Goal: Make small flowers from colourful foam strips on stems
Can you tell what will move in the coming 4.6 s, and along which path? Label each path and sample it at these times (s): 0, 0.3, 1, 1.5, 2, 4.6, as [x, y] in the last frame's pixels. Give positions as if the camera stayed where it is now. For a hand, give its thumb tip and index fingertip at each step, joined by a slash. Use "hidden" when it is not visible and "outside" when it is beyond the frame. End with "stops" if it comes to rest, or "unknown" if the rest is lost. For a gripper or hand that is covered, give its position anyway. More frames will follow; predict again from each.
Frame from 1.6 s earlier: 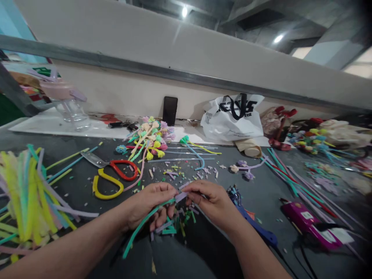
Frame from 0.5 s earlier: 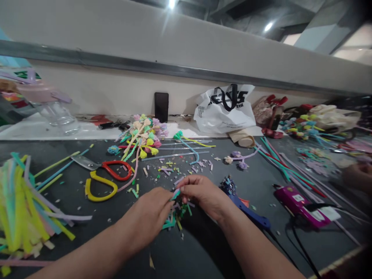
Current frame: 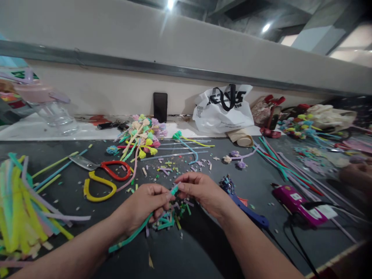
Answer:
green stem with lilac tip: [141, 228] [142, 228] [141, 219] [141, 221] [143, 218] [142, 222]
blue hot glue gun: [241, 205] [241, 205] [241, 205] [236, 205] [222, 216] hidden
left hand: [176, 195]/[171, 205] [175, 195]/[175, 201] [170, 197]/[170, 201] [171, 197]/[168, 202] [170, 194]/[170, 199] [170, 199]/[169, 205]
right hand: [178, 185]/[177, 183] [176, 187]/[178, 187] [234, 176]/[233, 163] [247, 214]/[238, 201] [214, 231]/[207, 216] unknown

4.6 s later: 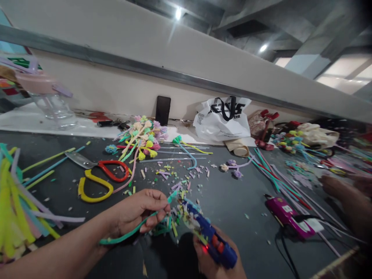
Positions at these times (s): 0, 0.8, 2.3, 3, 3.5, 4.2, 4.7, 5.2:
green stem with lilac tip: [139, 226] [140, 228] [143, 214] [145, 221] [145, 223] [144, 227] stops
short lilac foam strip: hidden hidden [176, 188] [175, 196] [175, 198] [173, 199] [175, 194] [173, 198]
left hand: [169, 204]/[168, 210] [170, 203]/[166, 210] [166, 184]/[167, 191] [171, 195]/[170, 205] [172, 198]/[170, 210] [173, 202]/[168, 216] [173, 201]/[172, 213] [173, 204]/[173, 216]

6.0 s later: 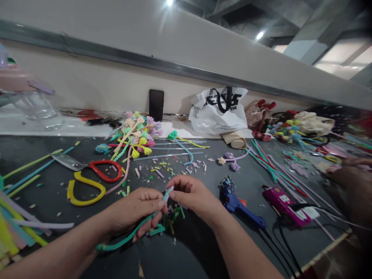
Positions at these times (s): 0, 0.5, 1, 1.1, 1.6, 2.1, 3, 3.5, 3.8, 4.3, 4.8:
green stem with lilac tip: [136, 229] [135, 233] [137, 230] [136, 231] [136, 235] [140, 228] [142, 228] [125, 219] [125, 221] [129, 225] [128, 234]
short lilac foam strip: [167, 194] [168, 196] [167, 201] [166, 201] [168, 195] [169, 188] [169, 197] [157, 171] [158, 172] [163, 181] [168, 197]
left hand: [167, 201]/[168, 212] [168, 203]/[168, 215] [164, 195]/[167, 208] [164, 197]/[168, 208] [167, 206]/[164, 213] [169, 197]/[161, 204] [170, 198]/[163, 206] [153, 181]/[148, 186] [154, 181]/[152, 186] [159, 190]/[157, 195] [170, 198]/[169, 205]
right hand: [168, 194]/[167, 190] [169, 196]/[170, 193] [172, 195]/[172, 192] [171, 196]/[171, 193] [170, 201]/[170, 200] [175, 187]/[170, 179] [168, 192]/[167, 193] [171, 174]/[166, 174] [162, 177]/[161, 177] [182, 192]/[177, 182] [171, 193]/[172, 192]

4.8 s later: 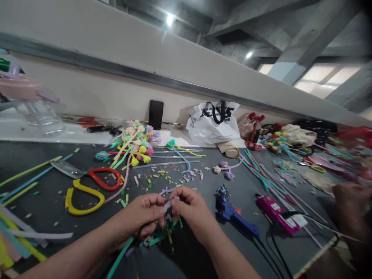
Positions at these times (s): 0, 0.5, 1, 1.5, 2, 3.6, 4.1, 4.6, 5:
green stem with lilac tip: [129, 243] [133, 241] [132, 234] [131, 230] [131, 231] [130, 232] [127, 227] [128, 225] [131, 227]
blue hot glue gun: [231, 214] [231, 214] [231, 205] [188, 234] [189, 236] [223, 206] stops
short lilac foam strip: [167, 205] [171, 201] [165, 191] [166, 189] [165, 190] [164, 190] [158, 180] [159, 181] [163, 186]
left hand: [169, 206]/[168, 213] [169, 201]/[162, 220] [162, 194]/[160, 206] [163, 194]/[156, 204] [162, 194]/[155, 205] [160, 195]/[161, 203] [155, 190]/[157, 196] [155, 189]/[157, 197] [160, 190]/[159, 200]
right hand: [170, 202]/[171, 200] [189, 207]/[186, 193] [242, 220]/[235, 201] [190, 243]/[186, 225] [190, 244]/[183, 231] unknown

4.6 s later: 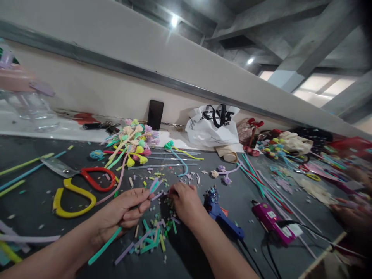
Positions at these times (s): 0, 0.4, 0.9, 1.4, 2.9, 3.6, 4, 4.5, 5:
green stem with lilac tip: [119, 231] [121, 234] [118, 241] [118, 243] [115, 245] [118, 262] [114, 276] [118, 266] [123, 256]
short lilac foam strip: [154, 184] [158, 189] [161, 198] [161, 200] hidden hidden hidden hidden hidden
short lilac foam strip: hidden [165, 198] [163, 205] [163, 205] [162, 208] [163, 207] [163, 207] [166, 208] [166, 205]
left hand: [149, 192]/[150, 201] [155, 194]/[152, 205] [158, 202]/[151, 215] [158, 205]/[154, 214] [157, 211]/[154, 218] [161, 212]/[159, 214] [159, 212]/[159, 218] [160, 218]/[163, 223] [163, 207]/[159, 220]
right hand: [175, 193]/[170, 195] [174, 195]/[171, 197] [173, 199]/[170, 206] [171, 201]/[168, 208] [165, 208]/[159, 202] [169, 207]/[166, 207] [169, 205]/[166, 209] [170, 210]/[165, 210] [167, 208]/[164, 195]

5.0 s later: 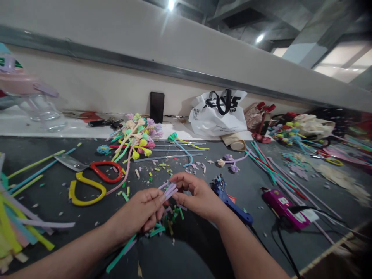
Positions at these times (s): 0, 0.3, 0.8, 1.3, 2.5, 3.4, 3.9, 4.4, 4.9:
green stem with lilac tip: [133, 238] [132, 239] [139, 232] [140, 236] [131, 232] [130, 233] [132, 236] stops
blue hot glue gun: [227, 201] [227, 201] [227, 201] [227, 201] [227, 201] [243, 212] [208, 229] [206, 225] [207, 223]
short lilac foam strip: [171, 193] [171, 192] [174, 196] [174, 200] [161, 178] [164, 180] [168, 185] stops
left hand: [168, 195]/[165, 207] [169, 197]/[168, 210] [168, 196]/[171, 209] [171, 200]/[167, 214] [159, 189]/[159, 199] [160, 190]/[160, 201] [164, 192]/[163, 206] stops
right hand: [173, 196]/[169, 183] [175, 191]/[171, 181] [175, 189]/[172, 185] [172, 192]/[174, 194] [226, 182]/[219, 175] [246, 222]/[219, 220] [189, 251]/[193, 244] [185, 244]/[198, 248] [189, 241]/[197, 246]

